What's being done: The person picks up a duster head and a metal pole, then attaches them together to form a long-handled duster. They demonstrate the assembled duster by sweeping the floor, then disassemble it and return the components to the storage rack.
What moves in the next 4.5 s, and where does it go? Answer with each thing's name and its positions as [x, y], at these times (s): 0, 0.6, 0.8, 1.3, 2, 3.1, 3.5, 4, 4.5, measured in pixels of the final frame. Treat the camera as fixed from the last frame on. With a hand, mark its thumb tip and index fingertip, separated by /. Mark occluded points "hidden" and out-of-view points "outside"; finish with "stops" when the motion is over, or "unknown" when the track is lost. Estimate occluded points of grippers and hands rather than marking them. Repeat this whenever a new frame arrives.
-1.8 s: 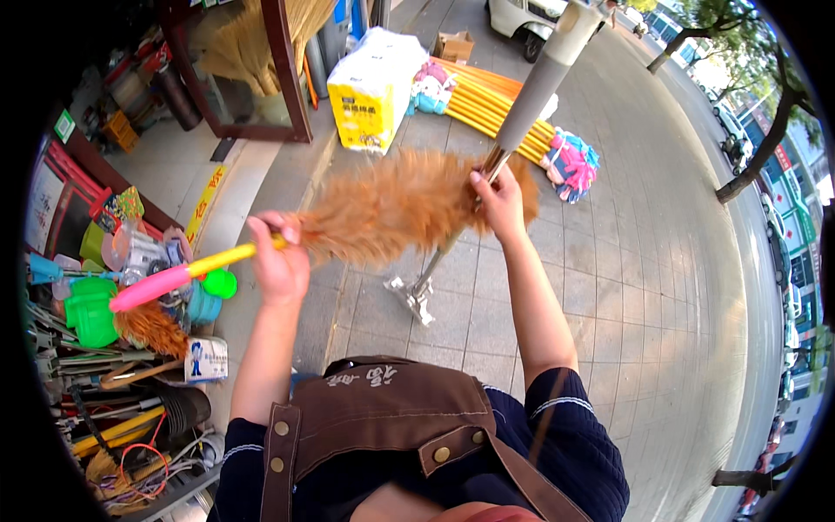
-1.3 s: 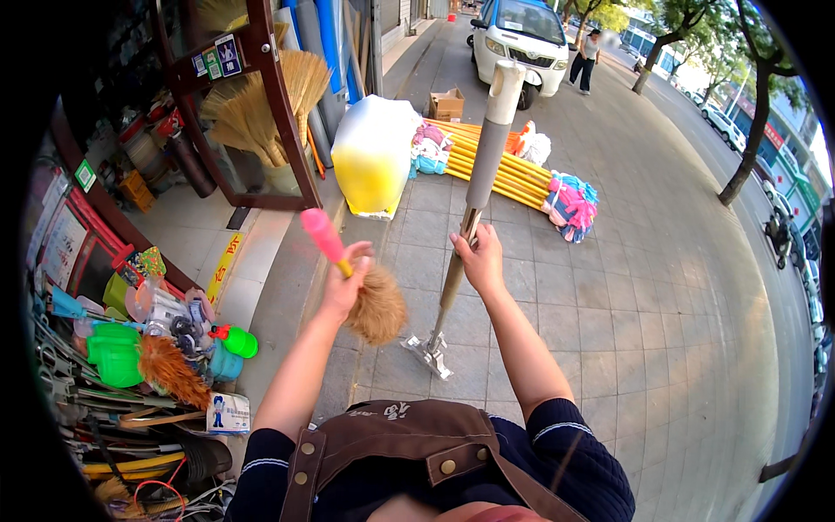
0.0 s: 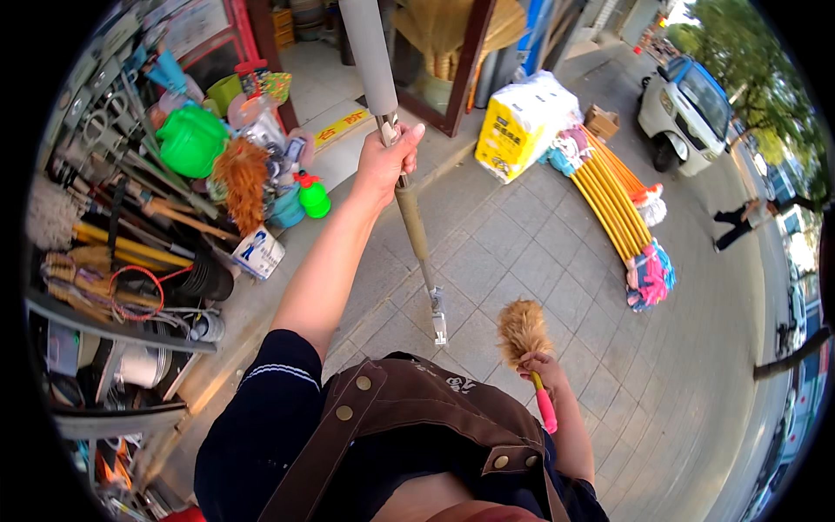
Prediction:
brown feather duster with yellow and pink handle: [527, 342] [440, 247] [296, 384] [269, 497] [260, 483] [281, 481] [276, 482] outside [229, 510]
metal mop pole with grey grip and clamp head: [406, 202] [269, 464] [281, 514] outside outside outside outside outside outside
left hand: [421, 134]/[409, 143] [226, 416]/[229, 431] [251, 481]/[254, 490] outside outside outside outside outside outside
right hand: [529, 362]/[526, 354] [503, 336]/[497, 330] [411, 401]/[404, 380] [334, 485]/[323, 471] [321, 480]/[306, 466] [348, 475]/[335, 460] [330, 477]/[333, 466] outside [279, 481]/[279, 474]

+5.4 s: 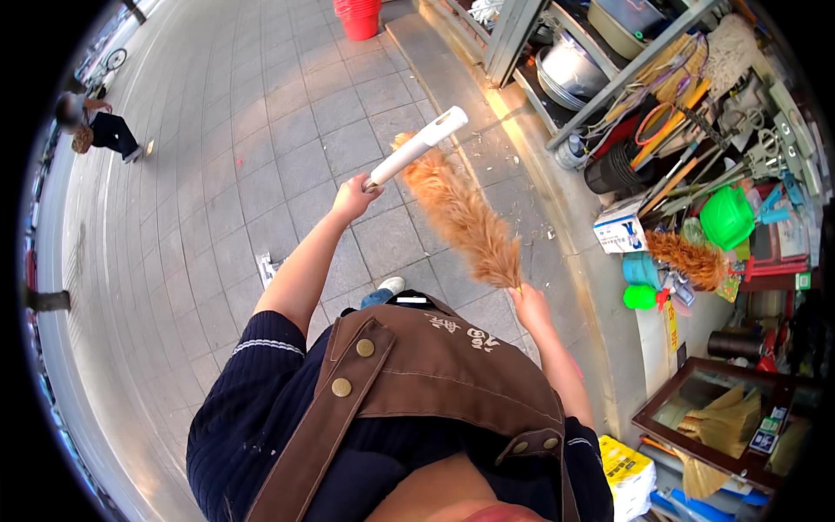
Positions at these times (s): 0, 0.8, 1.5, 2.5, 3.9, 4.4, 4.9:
brown feather duster with yellow and pink handle: [476, 235] [371, 186] [455, 213] [463, 192] [503, 313] [487, 291] [521, 299]
metal mop pole with grey grip and clamp head: [346, 206] [322, 97] [391, 98] [452, 86] hidden [304, 31] [272, 10]
left hand: [380, 190]/[371, 185] outside [370, 11]/[368, 14] [451, 105]/[449, 94] unknown
right hand: [514, 286]/[522, 287] [430, 260]/[439, 260] [472, 290]/[477, 297] [466, 286]/[471, 299] [490, 349]/[490, 358] [485, 343]/[487, 351] [505, 345]/[507, 353]

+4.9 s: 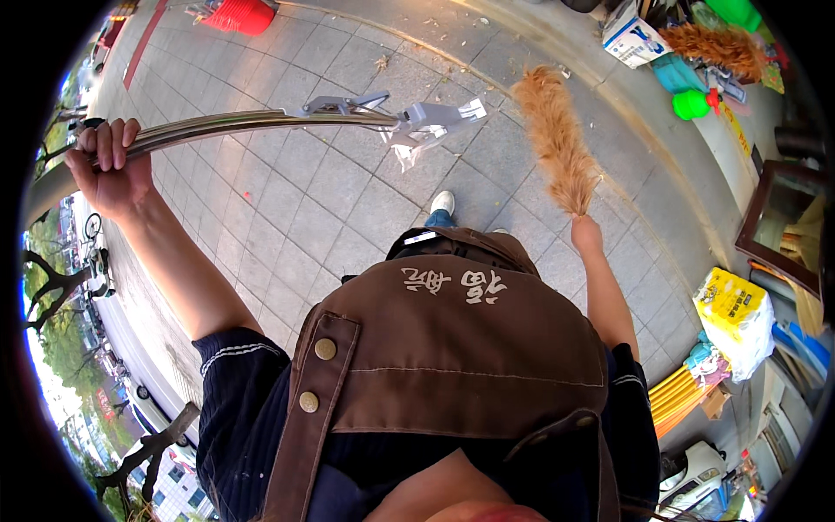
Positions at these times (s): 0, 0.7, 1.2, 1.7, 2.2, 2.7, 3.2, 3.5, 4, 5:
brown feather duster with yellow and pink handle: [564, 159] [565, 133] [629, 118] [550, 187] [550, 169] [486, 150] [380, 174] [408, 145] [434, 165] [503, 23]
metal mop pole with grey grip and clamp head: [85, 163] [86, 197] [95, 197] [102, 194] [113, 239] [113, 251] [109, 235] [111, 237] [158, 142] [343, 134]
left hand: [69, 158]/[91, 157] [58, 205]/[75, 209] [75, 193]/[100, 191] [96, 174]/[114, 179] [102, 241]/[125, 228] [106, 258]/[128, 234] [113, 236]/[142, 213] [121, 224]/[148, 207] [197, 132]/[198, 108] [343, 191]/[339, 191]
right hand: [571, 218]/[578, 224] [569, 202]/[571, 213] [600, 178]/[589, 191] [574, 243]/[578, 249] [558, 220]/[566, 225] [546, 222]/[559, 224] [484, 237]/[496, 235] [489, 214]/[502, 217] [507, 200]/[522, 198] [612, 124]/[622, 118]

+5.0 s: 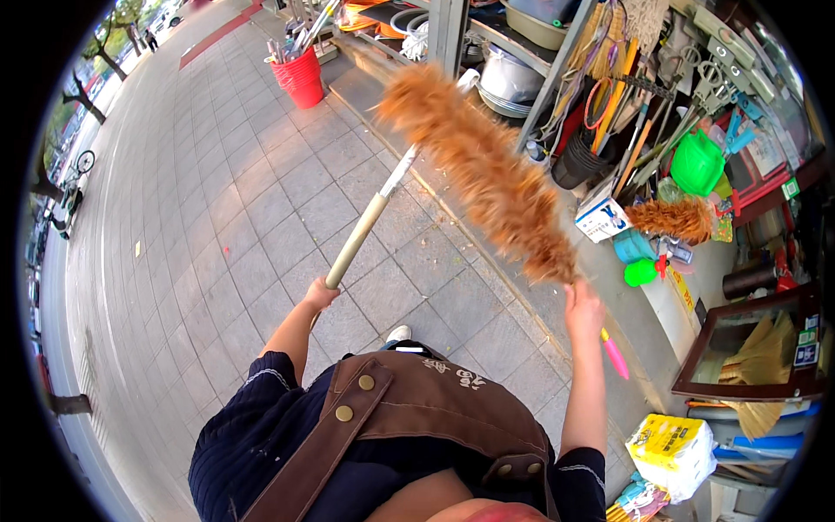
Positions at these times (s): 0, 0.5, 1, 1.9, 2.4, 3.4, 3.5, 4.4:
brown feather duster with yellow and pink handle: [511, 202] [517, 226] [535, 205] [626, 204] [605, 213] [655, 196] [595, 193] [537, 318]
metal mop pole with grey grip and clamp head: [355, 244] [345, 252] [347, 225] [351, 233] [388, 242] [393, 240] [398, 237] [313, 175]
left hand: [338, 291]/[333, 289] [336, 292]/[331, 292] [344, 275]/[339, 276] [341, 270]/[329, 267] [359, 281]/[351, 268] [368, 283]/[364, 276] [372, 285]/[369, 280] [333, 219]/[333, 219]
right hand: [566, 287]/[575, 282] [554, 292]/[559, 304] [563, 317]/[567, 325] [573, 304]/[562, 310] [608, 314]/[614, 323] [612, 287]/[606, 293] [603, 290]/[603, 293] [514, 367]/[515, 366]

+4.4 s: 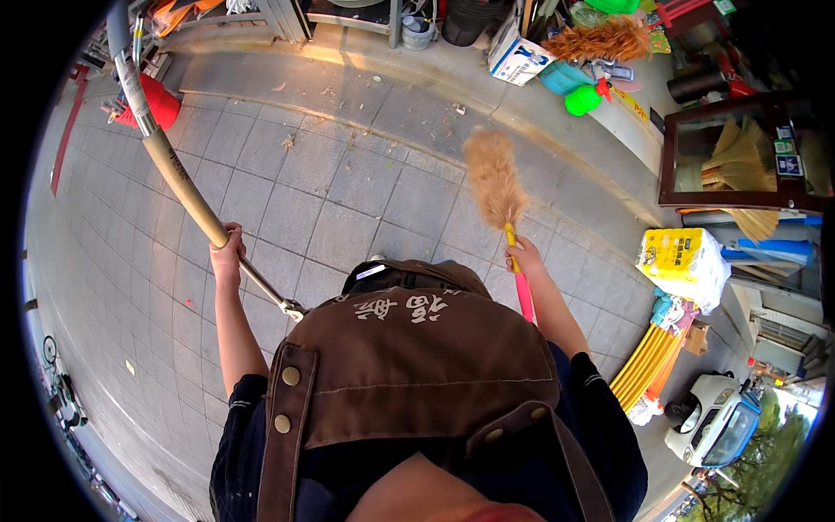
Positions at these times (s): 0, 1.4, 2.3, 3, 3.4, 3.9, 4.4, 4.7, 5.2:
brown feather duster with yellow and pink handle: [500, 196] [495, 45] [494, 84] [380, 123] [496, 61] [498, 33] [466, 36] [463, 101] [376, 92]
metal mop pole with grey grip and clamp head: [193, 202] [251, 51] [269, 54] [229, 109] [245, 116] [226, 79] [256, 75] [242, 100] [232, 129]
left hand: [239, 227]/[239, 226] [314, 84]/[312, 84] [329, 84]/[327, 84] [288, 126]/[287, 126] [296, 134]/[294, 135] [294, 103]/[293, 103] [321, 95]/[320, 95] [310, 115]/[310, 115] [296, 140]/[295, 140]
right hand: [501, 257]/[502, 255] [486, 79]/[484, 82] [499, 142]/[498, 147] [458, 169]/[458, 167] [504, 114]/[504, 117] [499, 66]/[501, 66] [487, 81]/[489, 76] [521, 156]/[519, 146] [456, 143]/[451, 130]

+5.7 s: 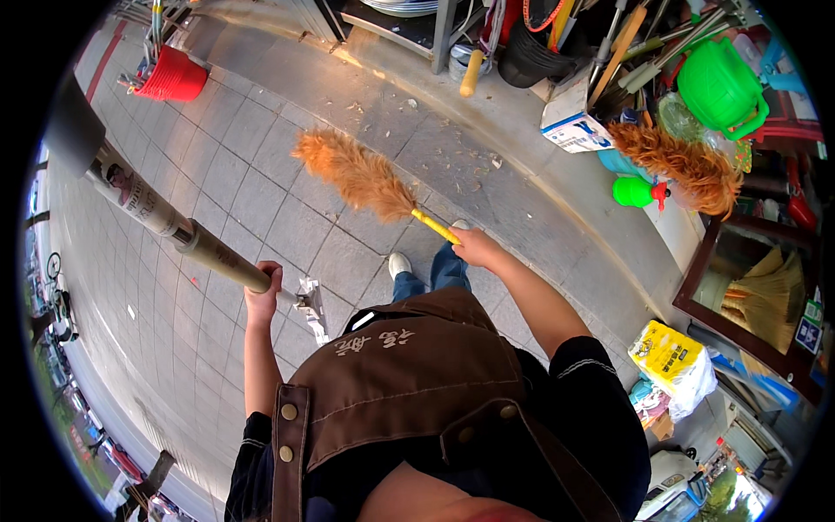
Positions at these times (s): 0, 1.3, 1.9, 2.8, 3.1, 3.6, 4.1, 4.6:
brown feather duster with yellow and pink handle: [374, 185] [579, 248] [612, 229] [602, 227] [611, 195] [598, 262] [608, 280] [578, 327]
metal mop pole with grey grip and clamp head: [224, 260] outside outside outside outside outside [705, 49] [646, 45]
left hand: [278, 270]/[277, 269] outside [695, 40]/[686, 33] outside [635, 11]/[623, 2] [706, 7]/[694, 5] [727, 43]/[715, 32] [681, 11]/[674, 6]
right hand: [457, 241]/[456, 225] [556, 329]/[557, 325] [587, 307]/[591, 299] [573, 315]/[578, 307] [598, 259]/[598, 259] [588, 342]/[589, 339] [586, 357]/[585, 356] [559, 397]/[560, 395]

